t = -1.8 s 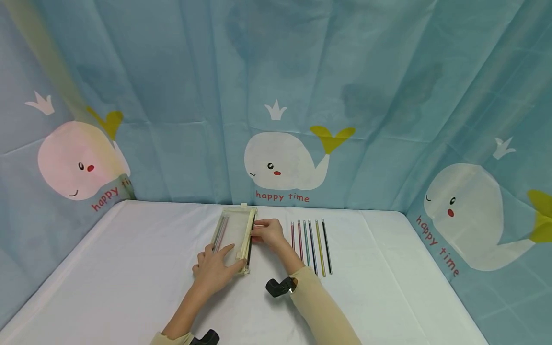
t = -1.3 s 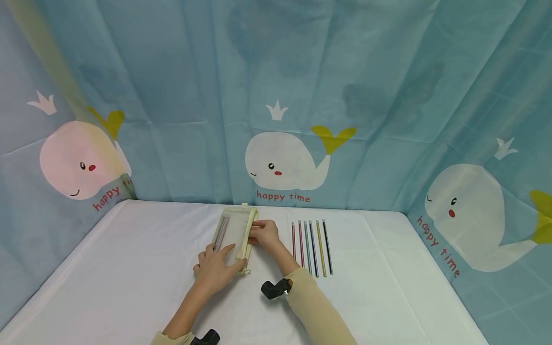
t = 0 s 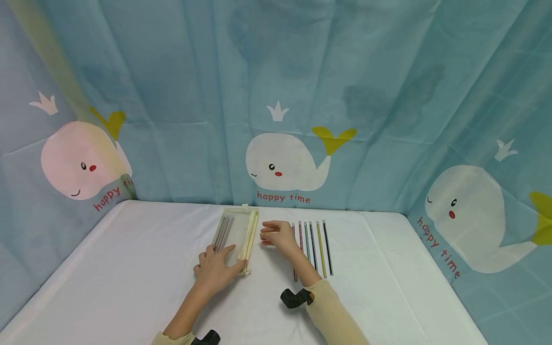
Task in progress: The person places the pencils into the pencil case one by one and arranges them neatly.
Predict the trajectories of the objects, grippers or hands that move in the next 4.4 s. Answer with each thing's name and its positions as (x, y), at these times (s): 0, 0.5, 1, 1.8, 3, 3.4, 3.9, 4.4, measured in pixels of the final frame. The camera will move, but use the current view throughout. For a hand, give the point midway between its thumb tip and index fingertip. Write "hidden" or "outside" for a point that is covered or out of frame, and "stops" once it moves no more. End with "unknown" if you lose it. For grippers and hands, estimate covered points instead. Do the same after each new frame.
red striped pencil: (294, 240) (294, 240) (294, 240) (290, 252) (290, 251) (288, 250) (287, 249) (285, 246)
right hand: (255, 231) (274, 229) (287, 230) (279, 240) (279, 239) (279, 237) (278, 235) (276, 232)

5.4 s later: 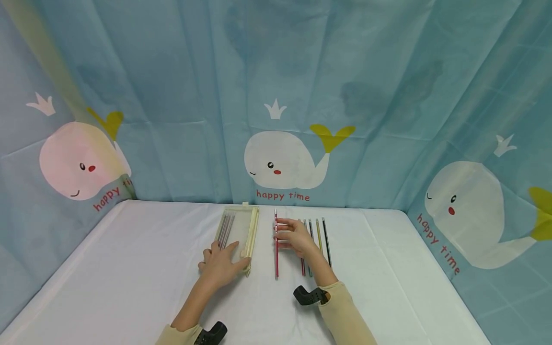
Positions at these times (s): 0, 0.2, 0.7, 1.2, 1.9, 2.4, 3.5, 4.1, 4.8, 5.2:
red striped pencil: (276, 244) (275, 245) (268, 247) (264, 246) (255, 241) (253, 241) (229, 235) stops
right hand: (269, 229) (268, 229) (262, 232) (257, 231) (250, 226) (247, 225) (244, 227) (254, 229) (269, 227) (279, 225)

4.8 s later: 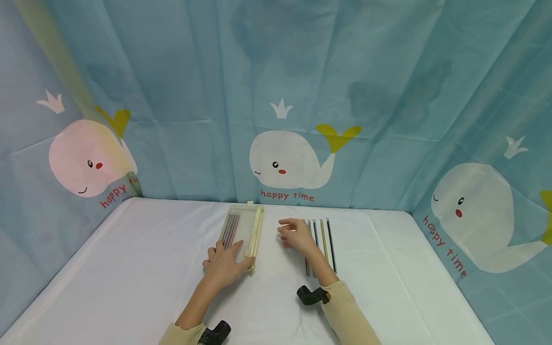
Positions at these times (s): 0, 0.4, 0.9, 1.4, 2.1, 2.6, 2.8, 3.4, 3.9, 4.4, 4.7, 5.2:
red striped pencil: (307, 265) (307, 265) (307, 265) (304, 248) (300, 247) (300, 247) (300, 248) (303, 246) (302, 245) (301, 243) (300, 242) (295, 239)
right hand: (273, 227) (283, 224) (292, 226) (289, 231) (289, 238) (290, 239) (290, 238) (292, 236) (291, 233) (290, 232) (288, 230) (283, 228)

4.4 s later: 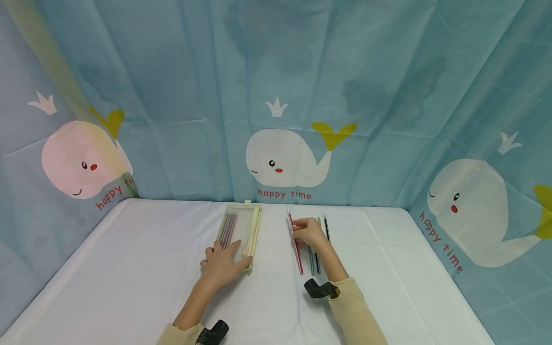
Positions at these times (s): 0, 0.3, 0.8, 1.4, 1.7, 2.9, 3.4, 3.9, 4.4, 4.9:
red striped pencil: (295, 242) (294, 242) (289, 239) (280, 239) (278, 241) (266, 239) (260, 239) (256, 238) (253, 239) (248, 238)
right hand: (287, 230) (285, 229) (280, 226) (273, 226) (271, 226) (260, 226) (254, 224) (251, 224) (246, 224) (244, 225)

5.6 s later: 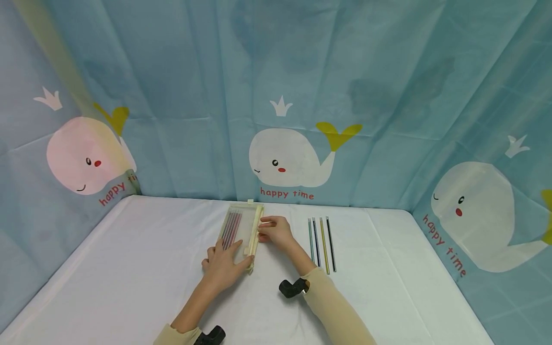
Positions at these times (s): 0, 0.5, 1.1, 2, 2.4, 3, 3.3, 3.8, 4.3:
right hand: (252, 226) (264, 228) (280, 225) (304, 221) (304, 226) (296, 233) stops

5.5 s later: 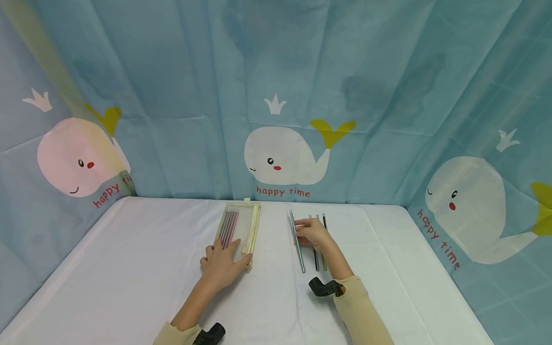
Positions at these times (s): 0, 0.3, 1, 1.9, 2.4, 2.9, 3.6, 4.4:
teal striped pencil: (298, 241) (296, 241) (291, 238) (280, 239) (278, 239) (273, 243) (265, 242) (258, 237)
right hand: (290, 230) (288, 230) (284, 227) (275, 226) (271, 227) (266, 228) (259, 228) (251, 225)

